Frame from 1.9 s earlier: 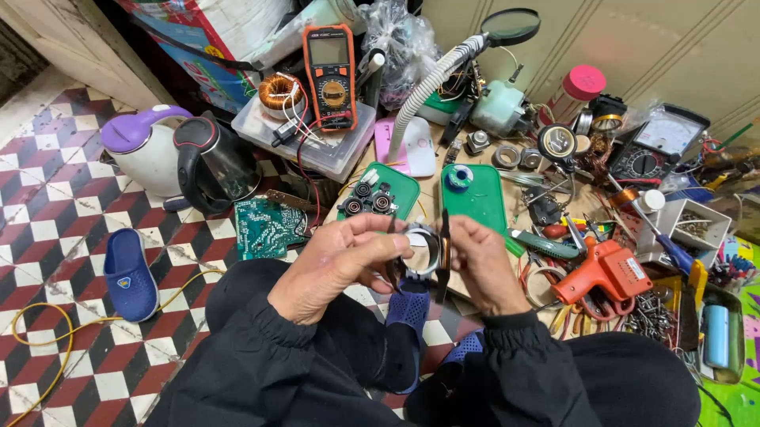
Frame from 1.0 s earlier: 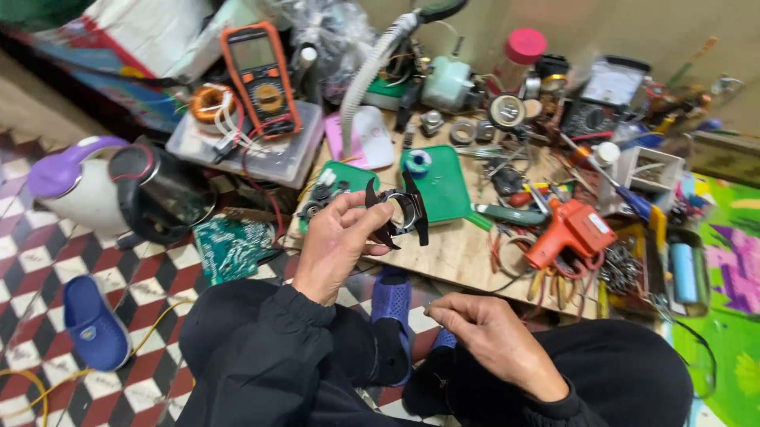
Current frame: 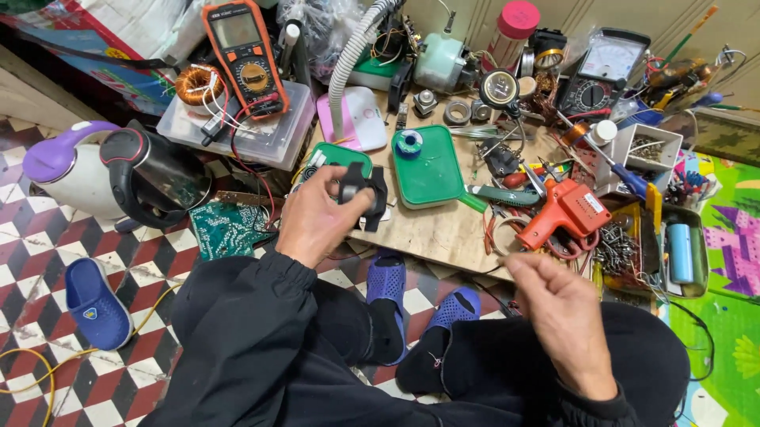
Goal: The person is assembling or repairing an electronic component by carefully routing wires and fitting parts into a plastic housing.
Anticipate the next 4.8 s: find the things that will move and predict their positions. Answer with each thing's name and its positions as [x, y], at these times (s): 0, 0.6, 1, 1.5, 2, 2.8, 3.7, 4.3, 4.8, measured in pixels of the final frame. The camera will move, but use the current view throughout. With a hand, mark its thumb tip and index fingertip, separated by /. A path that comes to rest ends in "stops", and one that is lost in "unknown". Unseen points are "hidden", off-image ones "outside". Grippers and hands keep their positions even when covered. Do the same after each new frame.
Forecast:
black plastic ring housing with copper coil: [362, 196] [374, 170] [391, 191] [404, 186] [402, 253] [367, 183] [327, 196] [310, 174] [322, 179]
left hand: [369, 198]/[347, 180] [343, 169]/[356, 160] [362, 184]/[373, 170] [362, 176]/[388, 174] [389, 240]/[398, 219] [323, 168]/[349, 163] [338, 197]/[308, 171] [295, 168]/[280, 153] [285, 165]/[309, 167]
right hand: [513, 271]/[503, 264] [443, 327]/[453, 290] [489, 244]/[487, 192] [445, 216]/[430, 218] [457, 200]/[448, 203] [409, 275]/[405, 288] [457, 265]/[453, 285] [418, 310]/[418, 328] [416, 309]/[415, 289]

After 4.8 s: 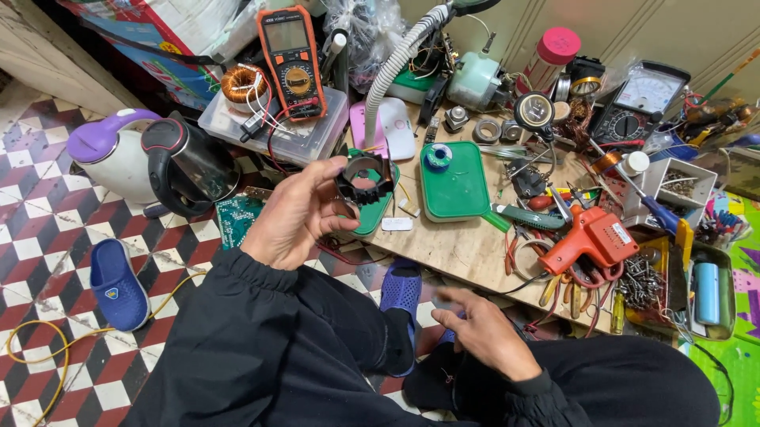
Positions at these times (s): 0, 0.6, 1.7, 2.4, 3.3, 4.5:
black plastic ring housing with copper coil: [366, 179] [409, 216] [392, 213] [380, 249] [360, 183] [402, 167]
left hand: [334, 162]/[354, 167] [382, 190]/[404, 201] [379, 201]/[376, 190] [377, 227]/[383, 223] [354, 177]/[341, 171] [393, 163]/[383, 152]
right hand: [438, 317]/[437, 298] [447, 253]/[450, 184] [446, 284]/[430, 293] [462, 204]/[455, 210] [442, 299]/[438, 314] [432, 218]/[416, 224]

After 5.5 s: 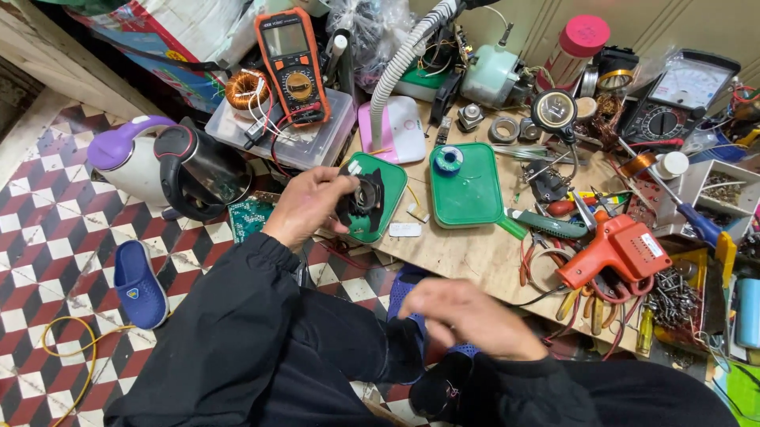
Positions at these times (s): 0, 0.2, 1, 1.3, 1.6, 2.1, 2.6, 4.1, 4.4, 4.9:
black plastic ring housing with copper coil: [362, 197] [363, 190] [376, 213] [376, 227] [371, 241] [368, 243] [368, 219] [337, 208] [342, 212] [347, 229]
thin copper wire: hidden hidden hidden [407, 262] [416, 231] hidden hidden hidden hidden hidden
left hand: [350, 184]/[346, 182] [341, 169]/[354, 174] [357, 186]/[373, 190] [358, 196]/[380, 197] [359, 217]/[377, 212] [358, 221]/[367, 208] [353, 195]/[366, 192] [325, 189]/[323, 192] [333, 195]/[336, 196] [345, 205]/[348, 215]
right hand: [417, 303]/[408, 320] [389, 315]/[388, 331] [427, 263]/[439, 202] [426, 258]/[415, 255] [441, 224]/[430, 234] [450, 217]/[438, 228] [398, 273]/[389, 289] [523, 225]/[504, 228] [529, 198]/[515, 201] [521, 158]/[509, 165]

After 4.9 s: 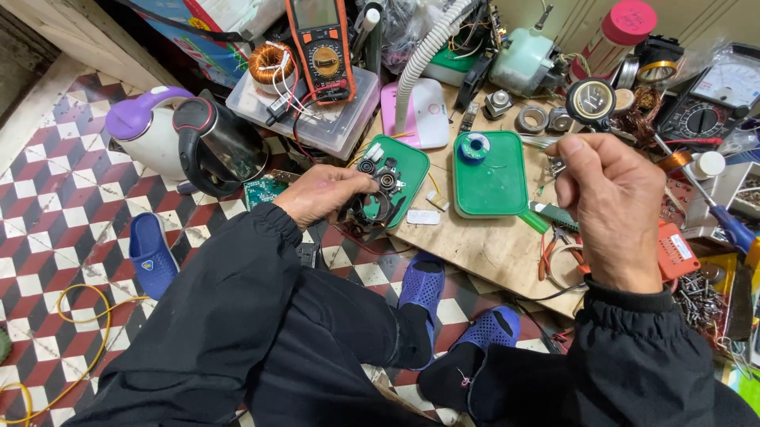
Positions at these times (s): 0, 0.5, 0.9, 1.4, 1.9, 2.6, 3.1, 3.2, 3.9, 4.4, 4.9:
black plastic ring housing with copper coil: [372, 209] [386, 223] [392, 234] [399, 234] [384, 174] [349, 142] [340, 141] [340, 140] [389, 260] [405, 277] [386, 237]
thin copper wire: hidden [505, 164] [490, 179] [494, 170] hidden hidden hidden hidden hidden hidden hidden
left hand: [372, 184]/[373, 195] [380, 200]/[389, 201] [388, 213]/[401, 204] [389, 215]/[400, 197] [362, 155]/[374, 163] [319, 136]/[335, 143] [308, 132]/[329, 137] [313, 136]/[335, 140] [359, 261]/[383, 217] [377, 296]/[393, 243] [361, 234]/[374, 225]
right hand: [570, 145]/[555, 151] [550, 137]/[541, 145] [541, 143]/[532, 154] [517, 163]/[506, 170] [438, 242]/[424, 248] [441, 309]/[428, 317] [454, 300]/[442, 310] [450, 302]/[449, 298] [416, 268]/[400, 233] [429, 271]/[418, 268] [411, 282]/[405, 293]

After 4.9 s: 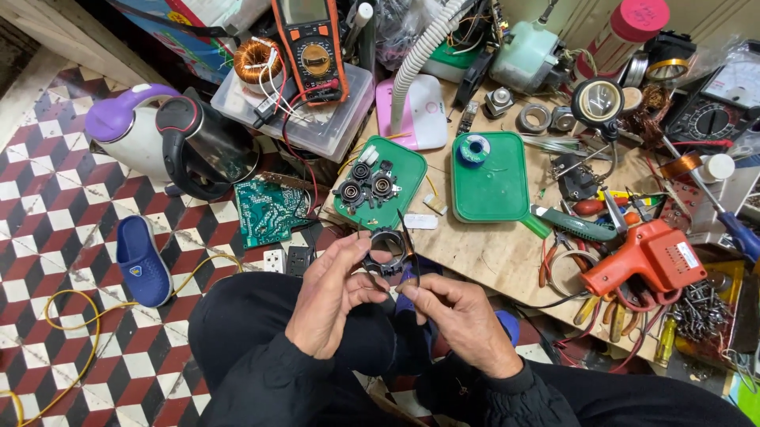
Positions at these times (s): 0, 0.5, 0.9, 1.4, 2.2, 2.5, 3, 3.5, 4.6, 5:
black plastic ring housing with copper coil: [385, 249] [384, 238] [393, 248] [412, 265] [415, 280] [401, 261] [391, 249] [393, 257] [400, 247] [409, 264]
left hand: [358, 249]/[373, 236] [355, 237]/[366, 228] [370, 248]/[375, 230] [396, 274]/[392, 240] [396, 270]/[401, 253] [374, 252]/[388, 248] [373, 242]/[408, 243] [391, 268]/[425, 258] [379, 247]/[391, 239] [403, 267]/[391, 232]
right hand: [412, 296]/[406, 306] [418, 300]/[408, 304] [439, 279]/[425, 283] [465, 243]/[455, 255] [449, 224]/[444, 230] [435, 252]/[430, 264] [430, 272]/[419, 281] [415, 288]/[408, 290] [439, 282]/[427, 281] [464, 265]/[457, 269]

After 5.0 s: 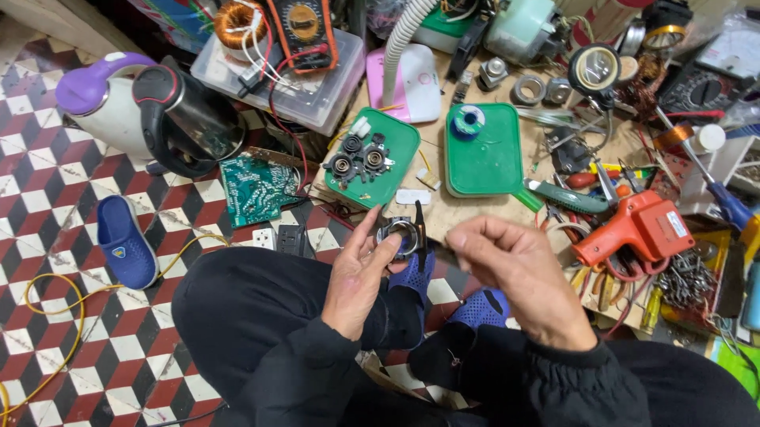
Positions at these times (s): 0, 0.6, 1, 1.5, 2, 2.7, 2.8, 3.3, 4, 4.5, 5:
black plastic ring housing with copper coil: [400, 240] [406, 265] [388, 244] [374, 220] [386, 231] [392, 251] [390, 252] [384, 239] [387, 222] [392, 239] [391, 253]
left hand: [394, 242]/[381, 207] [396, 263]/[389, 229] [366, 244]/[380, 218] [360, 227]/[353, 200] [376, 241]/[365, 200] [383, 248]/[378, 214] [384, 249]/[378, 216] [371, 235]/[369, 209] [380, 231]/[368, 204] [388, 246]/[375, 208] [391, 258]/[381, 217]
right hand: [457, 239]/[450, 243] [449, 198]/[447, 205] [425, 240]/[418, 242] [419, 268]/[410, 275] [444, 246]/[434, 253] [437, 205]/[431, 210] [435, 205]/[432, 210] [414, 236]/[410, 242] [433, 240]/[425, 249] [444, 204]/[439, 218] [439, 199]/[437, 211]

